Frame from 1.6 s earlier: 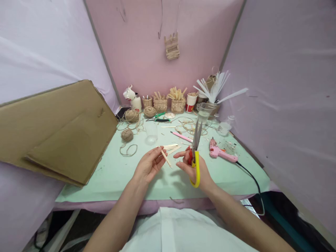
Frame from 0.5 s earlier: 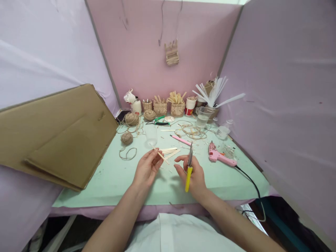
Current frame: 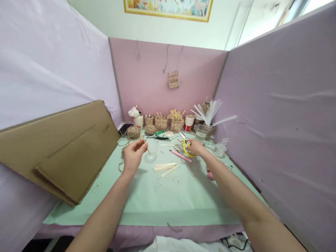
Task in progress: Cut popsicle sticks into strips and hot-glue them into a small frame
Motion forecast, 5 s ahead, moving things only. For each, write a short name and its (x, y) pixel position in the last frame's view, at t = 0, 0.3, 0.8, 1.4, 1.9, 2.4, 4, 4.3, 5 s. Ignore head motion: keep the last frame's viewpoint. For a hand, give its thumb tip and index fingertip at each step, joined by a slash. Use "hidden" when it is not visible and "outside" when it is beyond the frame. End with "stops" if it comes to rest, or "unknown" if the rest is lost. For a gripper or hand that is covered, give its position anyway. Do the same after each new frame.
trimmed popsicle stick strip: (147, 147) (144, 149) (148, 150) (148, 151) (147, 151) (148, 150) hidden (154, 162) (161, 162)
left hand: (148, 143)/(145, 141) (146, 148)/(145, 145) (149, 153)/(149, 151) (148, 153)/(149, 153) (148, 154)/(149, 152) (148, 154)/(148, 150) unknown
right hand: (186, 148)/(189, 147) (184, 142)/(187, 140) (157, 145)/(158, 144) (157, 151)/(154, 149) (155, 152)/(152, 146) (155, 153)/(151, 149) (179, 153)/(177, 152) (177, 162)/(175, 162) (174, 159)/(172, 158)

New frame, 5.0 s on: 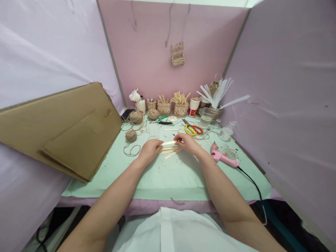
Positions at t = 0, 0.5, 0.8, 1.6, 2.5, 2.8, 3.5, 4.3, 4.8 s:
trimmed popsicle stick strip: (164, 145) (159, 146) (157, 146) hidden hidden hidden hidden hidden hidden
left hand: (161, 146)/(164, 144) (161, 142)/(162, 147) (154, 141)/(156, 142) unknown
right hand: (177, 143)/(175, 142) (176, 139)/(174, 136) (179, 142)/(176, 141) (173, 150)/(171, 147) (176, 148)/(173, 148) (177, 147)/(174, 146) (180, 142)/(178, 139) (175, 138)/(177, 142) (173, 140)/(174, 144)

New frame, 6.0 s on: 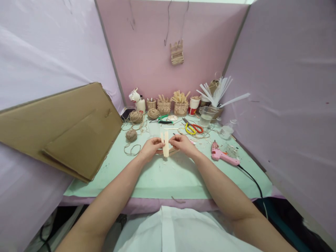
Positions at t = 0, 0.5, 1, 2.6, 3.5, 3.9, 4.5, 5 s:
scissors with yellow and red handles: (192, 127) (192, 127) (192, 127) (190, 127) (184, 138) (183, 155) stops
left hand: (168, 143)/(166, 142) (166, 142)/(165, 142) (167, 143)/(166, 142) (164, 139)/(160, 140) (161, 139)/(159, 140) (164, 140)/(162, 141) (165, 142)/(164, 142) (166, 143)/(165, 143)
right hand: (169, 141)/(170, 144) (174, 143)/(175, 145) (168, 142)/(170, 144) (189, 122)/(191, 121) (188, 144)/(189, 140) (184, 159)/(186, 155) (184, 163)/(185, 158) (186, 164)/(188, 160)

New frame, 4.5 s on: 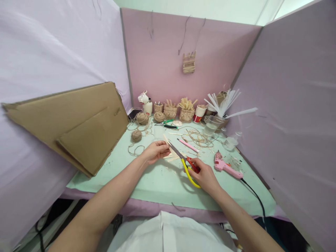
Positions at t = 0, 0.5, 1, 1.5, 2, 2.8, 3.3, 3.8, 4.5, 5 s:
scissors with yellow and red handles: (186, 162) (188, 164) (193, 163) (200, 176) (213, 177) stops
wooden popsicle stick: (169, 146) (169, 145) (169, 146) (178, 160) (178, 166) (184, 165) (184, 164) (184, 165) hidden hidden
left hand: (170, 146)/(169, 146) (171, 147)/(170, 147) (171, 146)/(169, 145) (179, 162)/(178, 162) (180, 168)/(179, 169) (183, 170)/(183, 171) stops
right hand: (187, 169)/(188, 164) (189, 170)/(191, 167) (193, 168)/(196, 167) (198, 170)/(195, 168) (180, 165)/(180, 167) (184, 166)/(180, 154) (185, 167)/(181, 153) (187, 166)/(183, 157) (188, 160)/(189, 167) (187, 159)/(189, 166)

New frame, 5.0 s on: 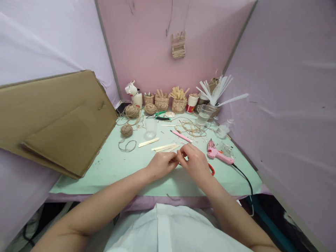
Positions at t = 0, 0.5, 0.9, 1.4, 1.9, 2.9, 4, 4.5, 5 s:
scissors with yellow and red handles: (210, 170) (210, 170) (210, 170) (190, 168) (193, 163) (186, 171) hidden (221, 186) (216, 164)
wooden popsicle stick: hidden (174, 169) (172, 170) (167, 160) (167, 163) (170, 170) (204, 182) (189, 175) (183, 181)
left hand: (176, 161)/(176, 165) (180, 158)/(180, 160) (181, 158)/(178, 160) (172, 148)/(170, 150) (169, 152)/(169, 155) (173, 157)/(173, 160) (220, 171)/(214, 174) (203, 167)/(200, 170) (196, 174)/(196, 178)
right hand: (179, 151)/(181, 158) (181, 152)/(185, 157) (178, 152)/(182, 158) (197, 172)/(197, 170) (189, 175)/(192, 164) (183, 185)/(190, 176) unknown

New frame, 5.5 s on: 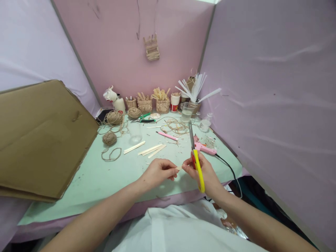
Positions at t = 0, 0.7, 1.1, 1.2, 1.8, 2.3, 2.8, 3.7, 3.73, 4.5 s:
scissors with yellow and red handles: (196, 155) (188, 174) (188, 175) (188, 175) (188, 174) (188, 175) (187, 175) (196, 192) (197, 194) (201, 163)
wooden popsicle stick: (176, 170) (167, 162) (168, 162) (168, 162) (169, 163) (169, 163) (169, 163) (172, 177) (173, 178) (174, 172)
left hand: (179, 170)/(178, 174) (168, 163)/(168, 165) (170, 164)/(168, 167) (170, 164)/(169, 168) (170, 164)/(169, 168) (171, 164)/(170, 168) (171, 165)/(170, 169) (174, 180)/(171, 184) (174, 181)/(172, 186) (176, 174)/(174, 178)
right hand: (183, 164)/(190, 162) (184, 185)/(194, 180) (185, 185)/(194, 180) (185, 186)/(195, 180) (185, 186)/(195, 180) (186, 187)/(194, 180) (186, 187)/(194, 181) (197, 202)/(203, 199) (198, 204)/(204, 201) (187, 174)/(194, 172)

